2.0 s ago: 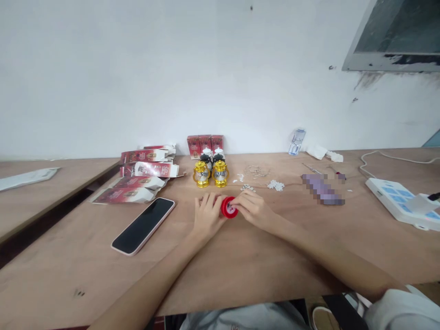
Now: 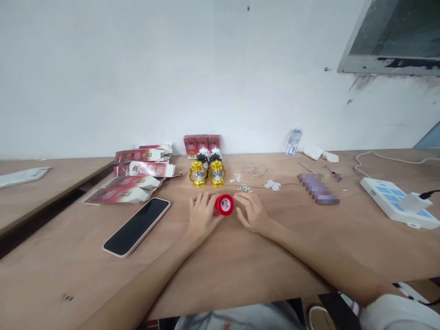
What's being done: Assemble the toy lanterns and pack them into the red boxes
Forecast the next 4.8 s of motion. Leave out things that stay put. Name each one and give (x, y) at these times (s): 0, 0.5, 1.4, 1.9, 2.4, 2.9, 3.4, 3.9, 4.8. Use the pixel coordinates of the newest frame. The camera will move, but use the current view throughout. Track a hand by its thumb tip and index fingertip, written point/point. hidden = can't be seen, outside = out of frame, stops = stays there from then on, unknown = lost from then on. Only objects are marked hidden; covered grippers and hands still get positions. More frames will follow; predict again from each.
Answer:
small white battery cover: hidden hidden hidden hidden (247, 190) (236, 203) (234, 203) (233, 207) (232, 212)
left hand: (223, 208)/(219, 199) (223, 212)/(225, 199) (227, 214)/(224, 201) stops
right hand: (239, 208)/(233, 197) (262, 185)/(257, 176) (267, 185)/(267, 180) (266, 182)/(262, 181) (250, 191)/(247, 187) (237, 208)/(232, 200) (239, 211)/(233, 205) (238, 214)/(234, 216) (237, 217)/(235, 219)

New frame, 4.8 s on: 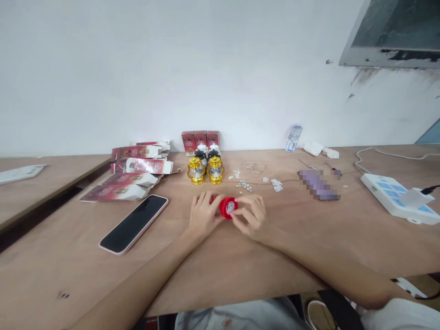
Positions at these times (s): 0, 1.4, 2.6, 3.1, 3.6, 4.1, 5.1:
right hand: (235, 213)/(234, 215) (228, 216)/(233, 202) (269, 183)/(263, 176) (267, 183)/(260, 181) (261, 182)/(257, 182) (262, 186)/(257, 186) (260, 187)/(256, 186)

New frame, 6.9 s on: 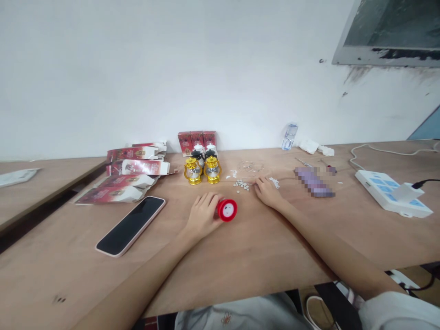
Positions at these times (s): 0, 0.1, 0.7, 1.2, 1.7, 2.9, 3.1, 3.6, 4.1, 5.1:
red toy lantern: (227, 210) (227, 210) (227, 210) (220, 200) (218, 201) (219, 202) (219, 202) (220, 200) (217, 203) (225, 211)
small white battery cover: (229, 210) (229, 210) (229, 210) (220, 200) (219, 201) hidden hidden hidden hidden (231, 211)
left hand: (224, 214)/(223, 200) (223, 214)/(224, 200) (223, 214)/(223, 200) (219, 208)/(217, 196) (214, 210)/(214, 199) (214, 210)/(216, 198) (214, 209)/(215, 195) (220, 207)/(215, 198) (220, 206)/(215, 197) (226, 217)/(229, 212)
right hand: (257, 186)/(253, 185) (257, 186)/(253, 185) (257, 186)/(253, 185) (252, 182)/(249, 178) (235, 175)/(233, 176) (231, 179)/(232, 176) (230, 177)/(231, 175) (230, 182)/(233, 181) (234, 196)/(232, 192) (239, 204)/(234, 209)

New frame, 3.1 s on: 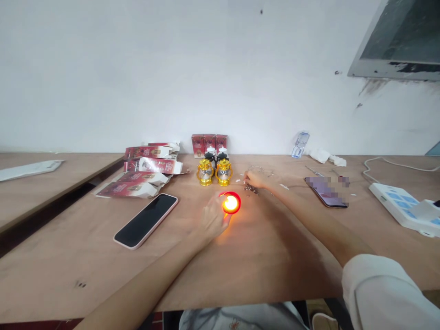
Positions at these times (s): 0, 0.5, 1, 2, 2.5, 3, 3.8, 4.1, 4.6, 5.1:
red toy lantern: (230, 204) (232, 202) (230, 204) (238, 213) (239, 213) (239, 216) (240, 217) (240, 219) (241, 220) (237, 209)
left hand: (225, 210)/(227, 197) (231, 209)/(228, 200) (233, 208)/(229, 199) (239, 218)/(243, 214) (239, 215)/(245, 215) (238, 215)/(247, 218) (242, 221)/(247, 220) (242, 220)/(247, 222) (241, 221)/(252, 218) (239, 214)/(236, 199)
right hand: (241, 180)/(241, 178) (242, 185)/(245, 184) (248, 199)/(245, 194) (254, 207)/(248, 211) (253, 210)/(249, 213) (250, 211)/(248, 214) (249, 215)/(249, 217) (249, 216)/(250, 220) (248, 217)/(254, 214) (252, 215)/(251, 203)

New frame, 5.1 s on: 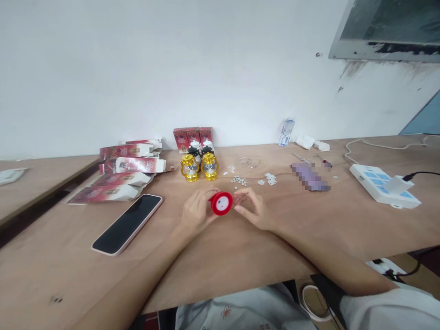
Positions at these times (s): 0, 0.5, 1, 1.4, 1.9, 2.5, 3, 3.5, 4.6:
red toy lantern: (221, 204) (210, 196) (209, 194) (214, 196) (216, 198) (204, 188) (207, 190) (208, 191) (211, 194)
small white battery cover: (223, 204) (200, 187) (202, 191) (204, 194) (208, 200) hidden hidden hidden hidden
left hand: (224, 208)/(219, 194) (212, 193)/(202, 188) (204, 186)/(207, 187) (223, 199)/(215, 192) (224, 204)/(210, 191) (191, 181)/(200, 189) (198, 185)/(202, 189) (197, 187)/(202, 189) (201, 188)/(206, 193)
right hand: (236, 208)/(235, 196) (235, 211)/(229, 201) (230, 215)/(230, 203) (232, 210)/(233, 201) (235, 202)/(236, 196) (246, 188)/(245, 183) (247, 180)/(240, 178) (251, 178)/(243, 174) (229, 202)/(232, 201)

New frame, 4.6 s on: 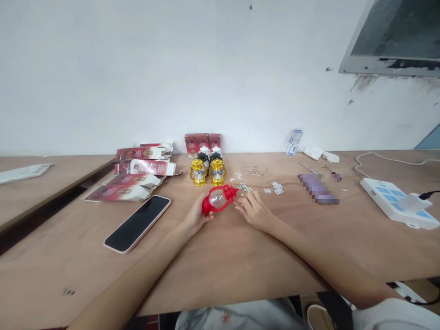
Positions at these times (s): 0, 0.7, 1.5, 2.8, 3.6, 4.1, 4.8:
red toy lantern: (219, 199) (220, 201) (221, 202) (222, 208) (221, 209) (223, 206) (215, 194)
thin metal wire handle: (240, 195) (239, 204) (240, 205) (242, 211) (242, 213) (243, 206) hidden
right hand: (236, 209)/(238, 207) (240, 209)/(239, 210) (242, 211)/(243, 214) (243, 223)/(247, 226) (244, 223)/(249, 229) (243, 212)/(246, 216) (240, 227)/(232, 229)

